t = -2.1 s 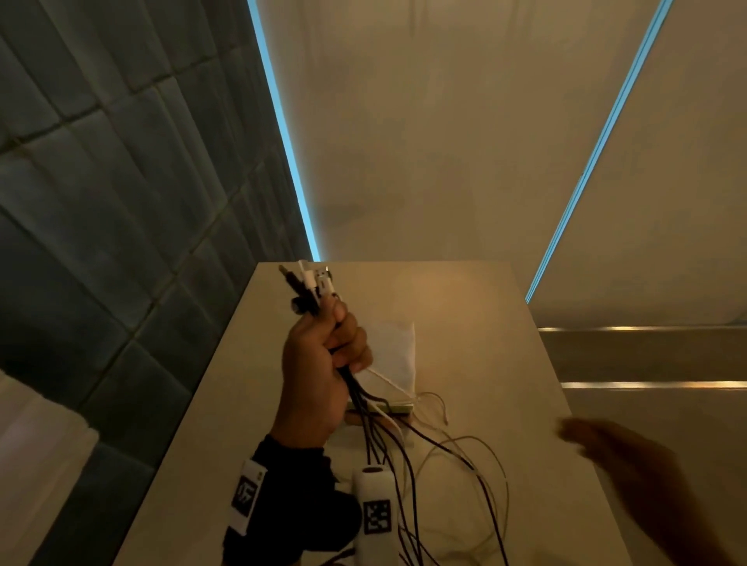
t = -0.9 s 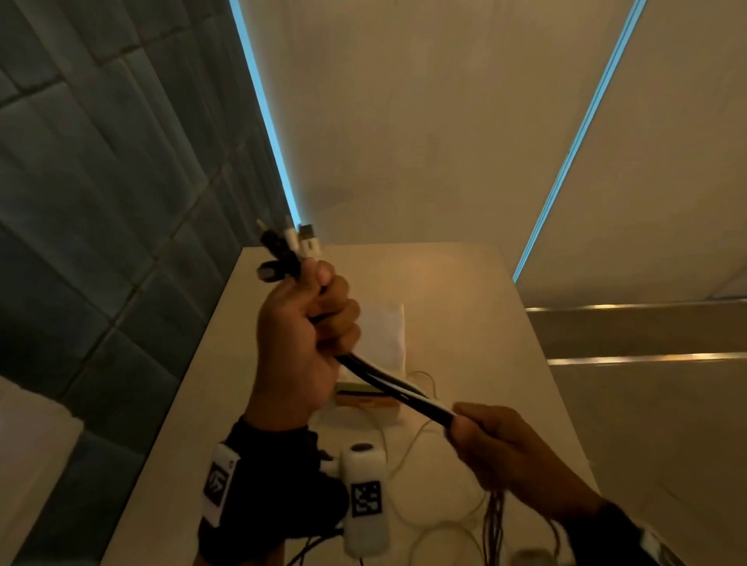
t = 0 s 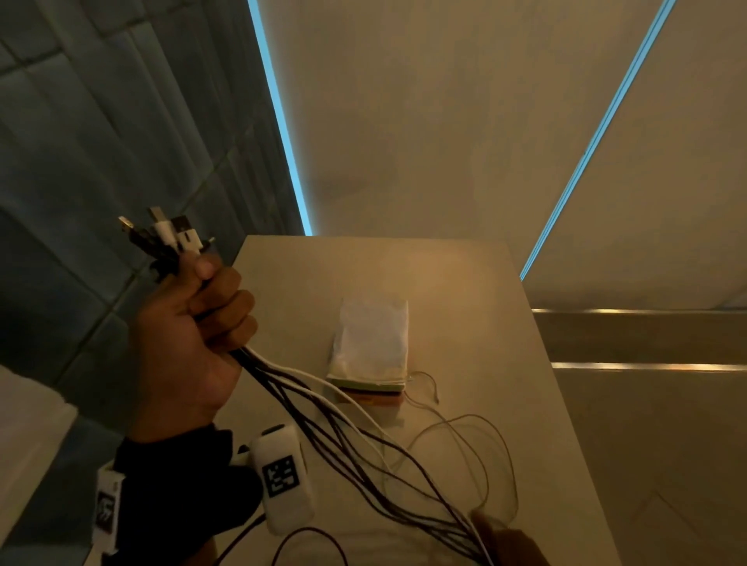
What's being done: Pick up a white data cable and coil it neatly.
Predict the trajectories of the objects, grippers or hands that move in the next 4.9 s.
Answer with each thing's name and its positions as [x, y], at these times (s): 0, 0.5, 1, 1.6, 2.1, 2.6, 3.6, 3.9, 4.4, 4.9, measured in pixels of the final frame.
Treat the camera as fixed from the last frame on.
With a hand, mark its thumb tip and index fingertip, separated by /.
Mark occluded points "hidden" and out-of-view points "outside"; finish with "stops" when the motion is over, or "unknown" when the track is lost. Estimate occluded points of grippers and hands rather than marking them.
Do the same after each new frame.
bundle of black and white cables: [266, 376] [262, 390] [253, 397] [294, 387] [330, 385] [310, 387] [337, 371] [390, 378] [373, 354] [354, 375]
white data cable: [465, 429] [470, 433] [474, 424] [423, 369] [462, 328] [426, 376] [463, 343] [458, 326] [420, 346] [391, 365]
left hand: [201, 258]/[204, 277] [226, 270]/[232, 286] [218, 275]/[226, 303] [305, 288]/[309, 308] [353, 309]/[358, 337] [322, 305]/[331, 327] [368, 325]/[364, 346] [428, 372]/[428, 385] [401, 343]/[406, 324] [376, 321]/[402, 332]
right hand: [470, 545]/[468, 545] [474, 446]/[482, 472] [471, 439]/[485, 456] [465, 331]/[439, 330] [473, 330]/[455, 321] [447, 440]/[440, 432] [468, 362]/[470, 362] [462, 345]/[463, 339] [419, 362]/[407, 358] [393, 372]/[393, 395]

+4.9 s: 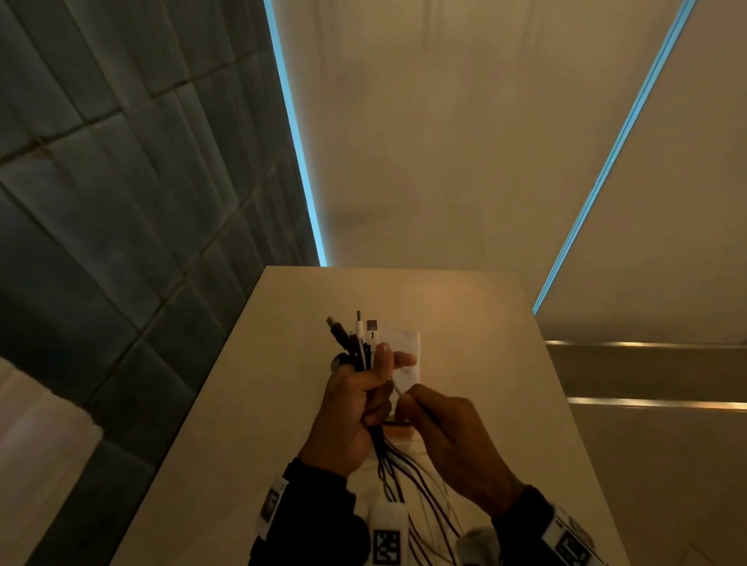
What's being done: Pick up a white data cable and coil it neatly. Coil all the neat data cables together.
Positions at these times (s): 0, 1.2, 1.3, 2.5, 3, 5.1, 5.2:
bundle of black and white cables: [368, 403] [346, 402] [364, 414] [362, 388] [352, 379] [360, 336] [362, 337]
white data cable: [403, 392] [436, 406] [420, 370] [520, 476] [490, 336] hidden hidden
left hand: [388, 350]/[413, 361] [350, 345]/[362, 367] [371, 349]/[410, 369] [353, 304]/[354, 327] [356, 306]/[375, 330] [326, 221]/[322, 240] [340, 229]/[345, 248]
right hand: [404, 399]/[405, 423] [445, 408]/[445, 432] [428, 383]/[430, 412] [590, 469]/[554, 433] [522, 380]/[515, 395] unknown

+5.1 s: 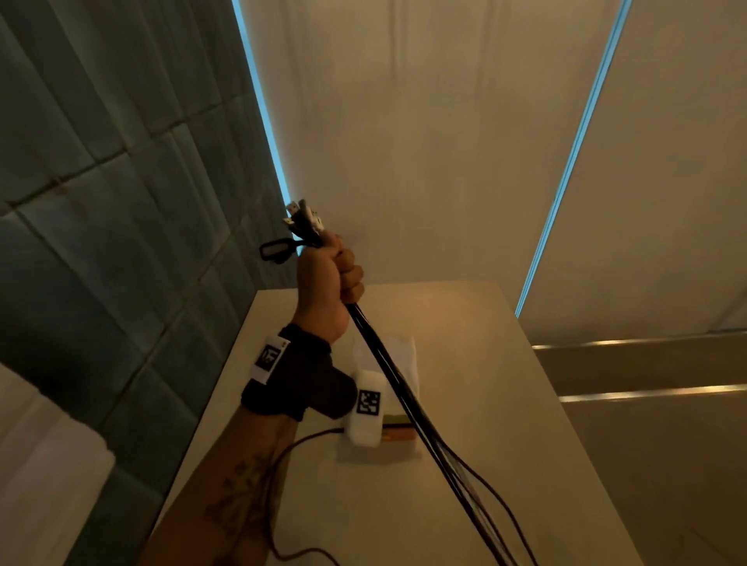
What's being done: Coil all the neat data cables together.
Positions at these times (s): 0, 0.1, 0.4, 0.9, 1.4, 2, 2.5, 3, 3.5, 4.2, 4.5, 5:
bundle of black and white cables: [368, 333] [370, 333] [425, 345] [354, 367] [419, 390] [384, 379] [383, 383] [336, 343] [362, 322] [379, 389] [396, 400] [377, 394]
left hand: [331, 234]/[331, 250] [344, 240]/[351, 255] [412, 273]/[423, 292] [345, 284]/[348, 303] [446, 386]/[463, 415] [389, 346]/[374, 393] [407, 338]/[417, 386] [324, 280]/[326, 320] [382, 279]/[359, 307] [408, 358]/[430, 372] [441, 394]/[442, 397] [413, 360]/[394, 390]

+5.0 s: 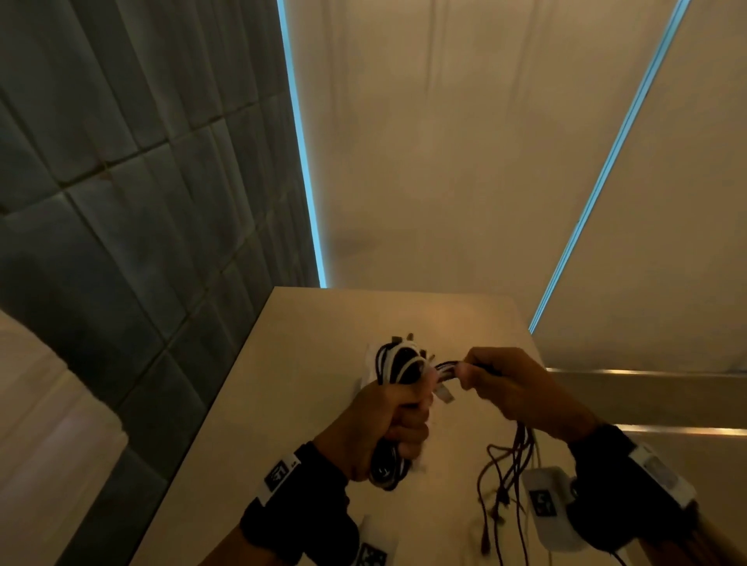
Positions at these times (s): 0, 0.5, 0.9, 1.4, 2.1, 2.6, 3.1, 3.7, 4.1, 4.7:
bundle of black and white cables: [397, 403] [402, 392] [373, 369] [392, 345] [349, 394] [396, 409] [382, 410] [394, 405] [377, 366] [370, 356]
left hand: [436, 373]/[415, 401] [415, 335]/[430, 375] [380, 330]/[382, 348] [393, 296]/[402, 323] [386, 377]/[392, 392] [430, 421]/[441, 400] [421, 398]/[411, 415] [419, 358]/[432, 393] [392, 331]/[397, 346] [380, 314]/[380, 331]
right hand: [456, 367]/[470, 390] [428, 369]/[416, 351] [402, 422]/[404, 419] [418, 404]/[396, 425] [477, 441]/[494, 455] [443, 364]/[459, 382] [455, 405]/[469, 424] [426, 378]/[421, 393] [402, 406]/[417, 339] [398, 440]/[405, 478]

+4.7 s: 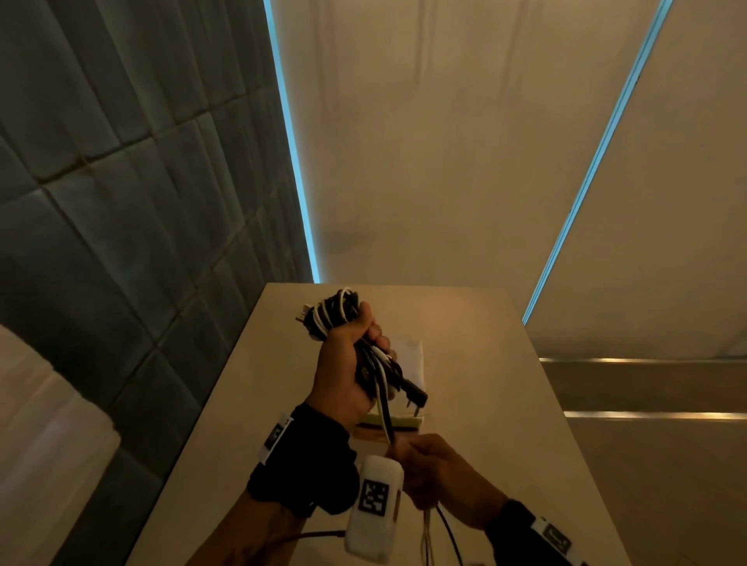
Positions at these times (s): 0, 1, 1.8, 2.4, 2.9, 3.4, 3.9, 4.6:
bundle of black and white cables: [362, 350] [387, 395] [388, 396] [331, 357] [358, 383] [381, 395] [357, 400] [367, 387]
left hand: [371, 308]/[372, 325] [425, 371]/[427, 390] [398, 346]/[413, 360] [343, 320]/[344, 340] [385, 376]/[386, 361] [416, 378]/[421, 389] [383, 370]/[380, 391] [392, 350]/[396, 360]
right hand: [391, 433]/[399, 471] [429, 345]/[448, 342] [406, 352]/[405, 367] [395, 399]/[402, 419] [435, 411]/[445, 443] [409, 320]/[428, 349] [432, 344]/[432, 377] [404, 401]/[383, 401]

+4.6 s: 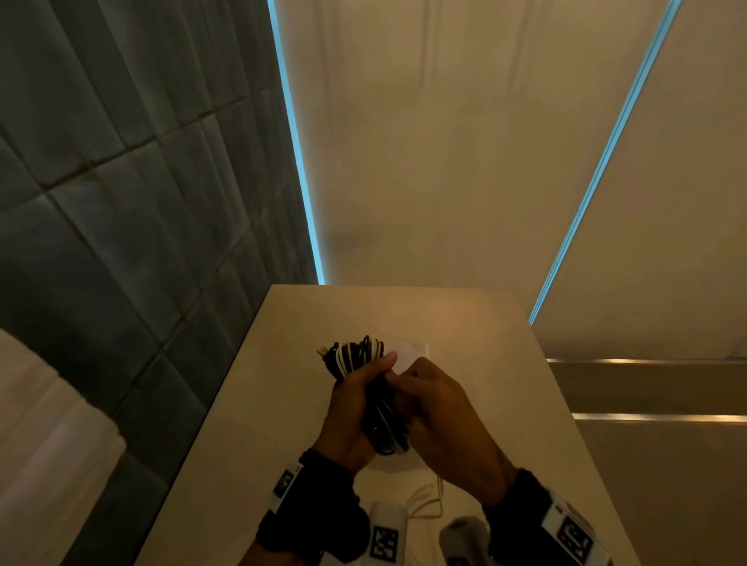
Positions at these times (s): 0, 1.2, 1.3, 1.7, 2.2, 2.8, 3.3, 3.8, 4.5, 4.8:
bundle of black and white cables: [373, 394] [384, 398] [385, 400] [376, 420] [365, 399] [351, 389] [335, 371] [379, 407] [357, 397] [374, 399]
left hand: [399, 356]/[404, 366] [416, 389]/[415, 388] [415, 389]/[416, 374] [413, 413]/[411, 427] [396, 368]/[375, 391] [377, 363]/[373, 370] [355, 341]/[358, 343] [419, 409]/[422, 374] [391, 385]/[377, 398] [420, 392]/[400, 386]
right hand: [412, 409]/[390, 409] [409, 349]/[408, 374] [406, 346]/[410, 371] [411, 373]/[421, 370] [448, 315]/[444, 333] [376, 406]/[369, 404] [402, 438]/[395, 462] [414, 394]/[423, 396] [445, 405]/[437, 414] [417, 381]/[422, 386]

